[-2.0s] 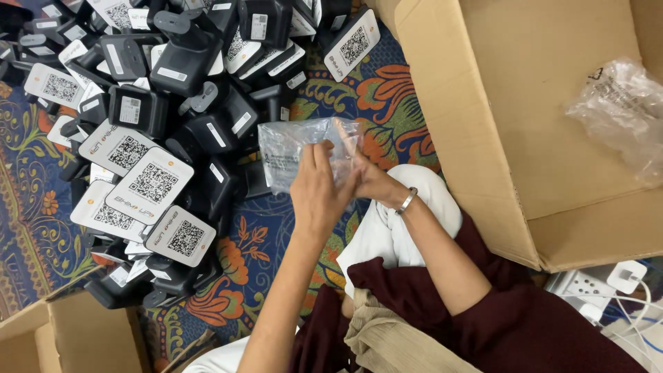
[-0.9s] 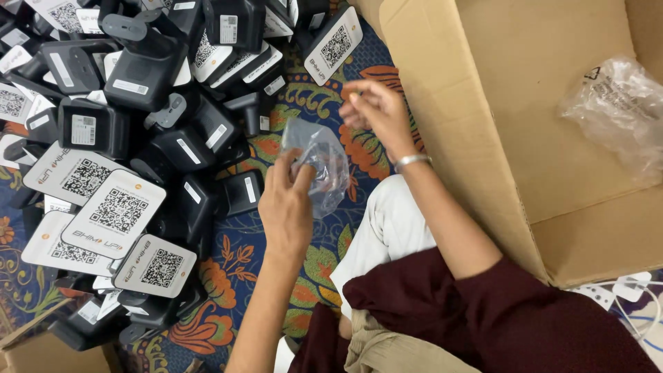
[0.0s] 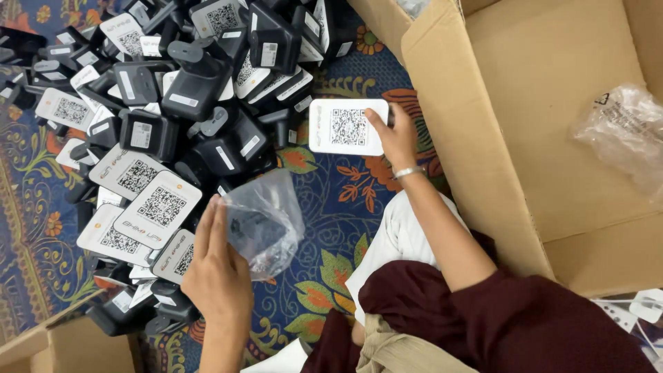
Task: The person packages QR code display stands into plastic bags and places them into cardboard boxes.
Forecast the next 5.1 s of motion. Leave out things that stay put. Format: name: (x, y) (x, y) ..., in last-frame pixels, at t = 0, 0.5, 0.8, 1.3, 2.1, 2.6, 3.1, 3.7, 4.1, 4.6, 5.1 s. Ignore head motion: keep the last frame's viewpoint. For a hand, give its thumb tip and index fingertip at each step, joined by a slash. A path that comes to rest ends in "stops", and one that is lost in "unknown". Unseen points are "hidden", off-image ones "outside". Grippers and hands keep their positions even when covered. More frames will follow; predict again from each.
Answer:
clear plastic bag: (264, 223) (285, 211) (327, 212) (300, 194) (326, 203) (327, 205) (327, 199) (333, 186) (321, 191) (338, 204) (352, 219)
QR code display stand: (349, 126) (378, 169) (359, 187) (326, 196) (336, 207) (340, 215) (338, 210) (342, 201) (328, 204) (345, 211) (358, 228)
left hand: (225, 249)/(222, 203) (296, 228)/(293, 185) (307, 205)/(308, 170) (319, 216)/(319, 172) (351, 220)/(353, 178) (301, 209)/(293, 179) (292, 190)/(298, 169) (273, 176)/(279, 136) (304, 173)/(302, 167) (325, 200)/(330, 191) (355, 231)/(351, 202)
right hand: (365, 119)/(374, 117) (399, 161)/(381, 165) (386, 155)/(369, 163) (349, 183)/(347, 177) (344, 207)/(354, 208) (337, 228)/(345, 213) (340, 204)/(352, 196) (362, 171)/(372, 164) (336, 205)/(338, 182) (335, 198)/(333, 175) (350, 200)/(344, 196)

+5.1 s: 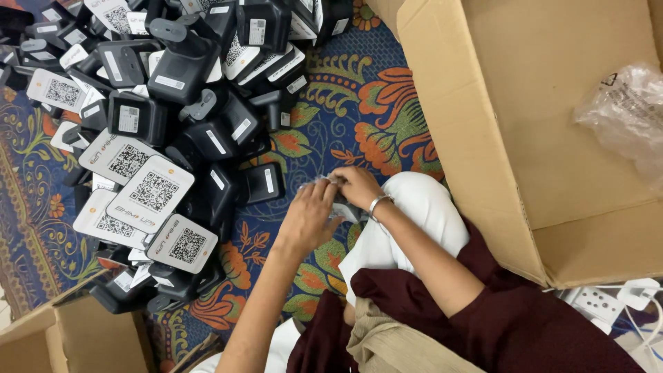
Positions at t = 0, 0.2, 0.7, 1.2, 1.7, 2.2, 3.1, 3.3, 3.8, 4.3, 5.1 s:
clear plastic bag: (337, 202) (340, 212) (282, 252) outside outside outside hidden hidden hidden hidden hidden
QR code display stand: (338, 210) (339, 220) (285, 254) outside outside outside hidden hidden hidden hidden hidden
clear plastic bag: (625, 117) (625, 117) (625, 117) (625, 117) (625, 117) (625, 117) (625, 117) (594, 127) (558, 100) (387, 263) (363, 255)
left hand: (337, 214)/(334, 185) (343, 204)/(329, 189) (248, 264)/(260, 251) outside outside outside (541, 197)/(543, 163) (544, 198)/(542, 168) (505, 193)/(501, 167) (290, 266)/(326, 226) (315, 264)/(309, 265)
right hand: (336, 183)/(331, 179) (337, 174)/(333, 171) (320, 238)/(312, 211) outside/(212, 338) outside outside (551, 163)/(568, 144) (547, 163)/(577, 138) (577, 141)/(576, 128) (415, 226)/(425, 229) (413, 228)/(429, 216)

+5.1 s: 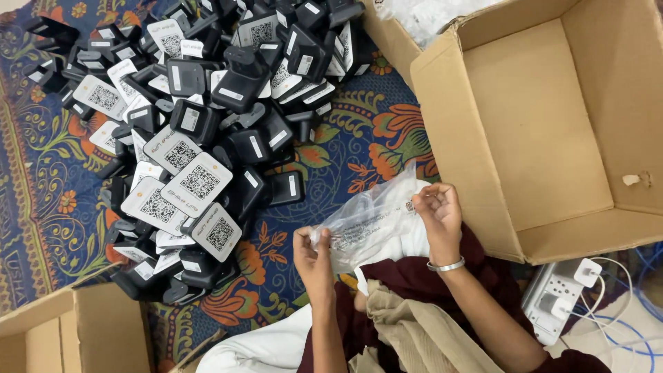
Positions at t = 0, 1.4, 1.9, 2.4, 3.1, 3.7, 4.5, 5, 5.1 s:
clear plastic bag: (371, 221) (354, 229) (355, 208) (319, 237) (299, 245) (301, 246) (322, 237) (311, 228) (311, 234)
QR code display stand: (284, 188) (284, 188) (284, 188) (284, 188) (303, 163) (334, 206) (392, 197) (345, 238) (341, 242)
left hand: (326, 231)/(319, 233) (302, 224)/(286, 221) (382, 230)/(353, 213) (293, 255)/(295, 249) (280, 270)/(288, 267) (287, 258)/(283, 240) (302, 245)/(303, 218) (300, 249)/(297, 220) (304, 252)/(300, 219)
right hand: (413, 200)/(426, 191) (399, 231)/(393, 184) (375, 266)/(375, 200) (388, 222)/(374, 205) (302, 194)/(293, 162) (344, 230)/(356, 206) (436, 175)/(409, 174) (370, 224)/(365, 224) (365, 232)/(359, 228)

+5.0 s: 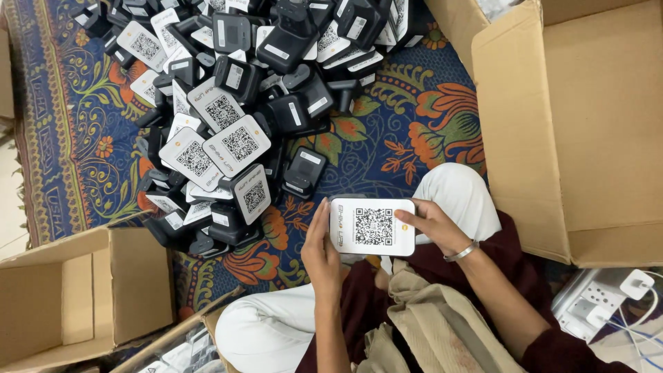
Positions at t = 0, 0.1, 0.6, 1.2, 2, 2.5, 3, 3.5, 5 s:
clear plastic bag: (342, 212) (341, 218) (349, 219) (370, 214) (357, 203) (347, 195) (352, 196) (346, 197) (357, 217)
QR code display stand: (372, 226) (368, 230) (353, 220) (370, 218) (357, 211) (349, 206) (353, 205) (346, 209) (357, 224)
left hand: (326, 232)/(327, 202) (330, 236)/(330, 202) (382, 239)/(393, 200) (363, 230)/(355, 198) (320, 201)/(337, 196) (302, 183)/(314, 179) (293, 168)/(294, 147) (324, 186)/(327, 176) (347, 227)/(356, 206)
right hand: (399, 214)/(392, 214) (392, 222)/(386, 218) (383, 227)/(378, 220) (344, 217)/(356, 213) (388, 215)/(367, 202) (380, 198)/(381, 200) (391, 185)/(399, 163) (361, 216)/(362, 198) (353, 204)/(356, 196)

